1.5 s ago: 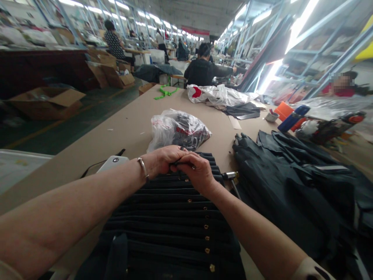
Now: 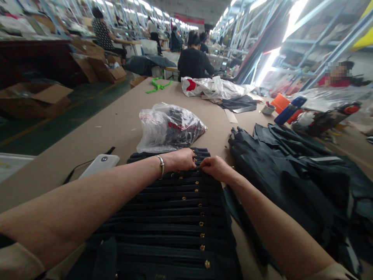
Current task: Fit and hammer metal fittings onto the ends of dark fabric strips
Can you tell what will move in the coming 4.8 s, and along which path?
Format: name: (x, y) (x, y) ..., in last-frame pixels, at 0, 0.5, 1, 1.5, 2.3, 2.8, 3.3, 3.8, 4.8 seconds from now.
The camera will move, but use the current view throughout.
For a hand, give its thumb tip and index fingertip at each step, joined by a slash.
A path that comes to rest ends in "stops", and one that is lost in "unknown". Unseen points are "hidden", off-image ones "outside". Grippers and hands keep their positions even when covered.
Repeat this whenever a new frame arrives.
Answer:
bunch of dark zipper pull tabs with metal fittings: (194, 159) (193, 159) (175, 156) (165, 168) hidden hidden (176, 167) (177, 186) hidden
left hand: (196, 169)/(194, 169) (192, 169)/(190, 169) (190, 150)/(185, 154) (180, 161)/(177, 162) (175, 174)/(173, 176) (171, 173)/(169, 173) (184, 177)/(188, 171) (199, 173)/(190, 180) (193, 181)/(190, 184)
right hand: (205, 169)/(200, 170) (204, 170)/(200, 171) (178, 169)/(177, 167) (180, 165)/(184, 169) (186, 176)/(183, 178) (186, 174)/(183, 176) (179, 163)/(181, 163) (196, 174)/(195, 175) (203, 182)/(199, 184)

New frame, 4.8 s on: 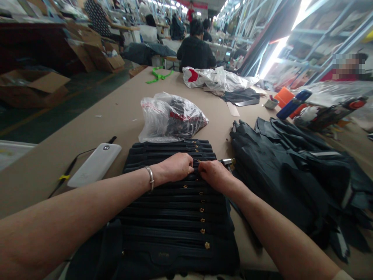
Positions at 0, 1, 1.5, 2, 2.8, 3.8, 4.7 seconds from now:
bunch of dark zipper pull tabs with metal fittings: hidden (178, 174) (173, 177) hidden hidden (173, 180) (162, 188)
dark pull tab with gold fitting: hidden (188, 162) (190, 162) (197, 170) (196, 173) hidden hidden
left hand: (194, 171)/(191, 173) (194, 156)/(195, 165) (190, 166)/(185, 171) (196, 173)/(190, 179) (193, 176)/(188, 181) (192, 162)/(192, 173) (186, 177)/(181, 180)
right hand: (204, 172)/(200, 174) (182, 166)/(184, 168) (190, 162)/(194, 164) (196, 174)/(199, 175) (204, 179)/(200, 180) (179, 167)/(182, 170) (184, 178)/(184, 178)

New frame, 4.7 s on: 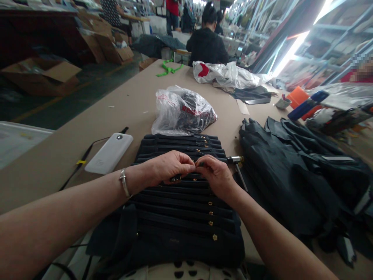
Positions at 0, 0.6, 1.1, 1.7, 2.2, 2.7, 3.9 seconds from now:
bunch of dark zipper pull tabs with metal fittings: (175, 178) hidden hidden hidden hidden (182, 173) hidden
dark pull tab with gold fitting: (196, 165) (194, 175) (193, 173) (188, 162) (187, 158) stops
dark pull tab with gold fitting: hidden hidden hidden hidden hidden (192, 164) (210, 182)
left hand: (199, 169)/(193, 172) (191, 174)/(186, 180) (190, 176)/(186, 182) (185, 175)/(181, 179) (187, 179)/(184, 179) (196, 162)/(193, 166) (210, 184)/(205, 189)
right hand: (196, 170)/(196, 171) (200, 178)/(197, 179) (202, 179)/(199, 181) (200, 177)/(198, 179) (199, 176)/(198, 179) (193, 179)/(194, 177) (216, 187)/(212, 185)

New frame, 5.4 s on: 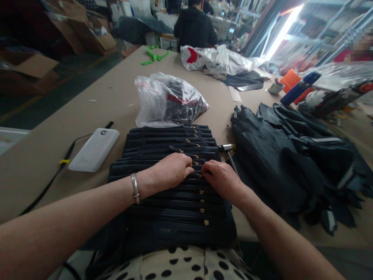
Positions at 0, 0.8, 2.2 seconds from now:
dark pull tab with gold fitting: (197, 171) hidden (192, 159)
dark pull tab with gold fitting: hidden (198, 161) (202, 178)
left hand: (194, 170)/(190, 174) (203, 159)/(198, 171) (200, 182)/(193, 188)
right hand: (205, 173)/(203, 176) (197, 174)/(193, 174) (212, 185)/(207, 189)

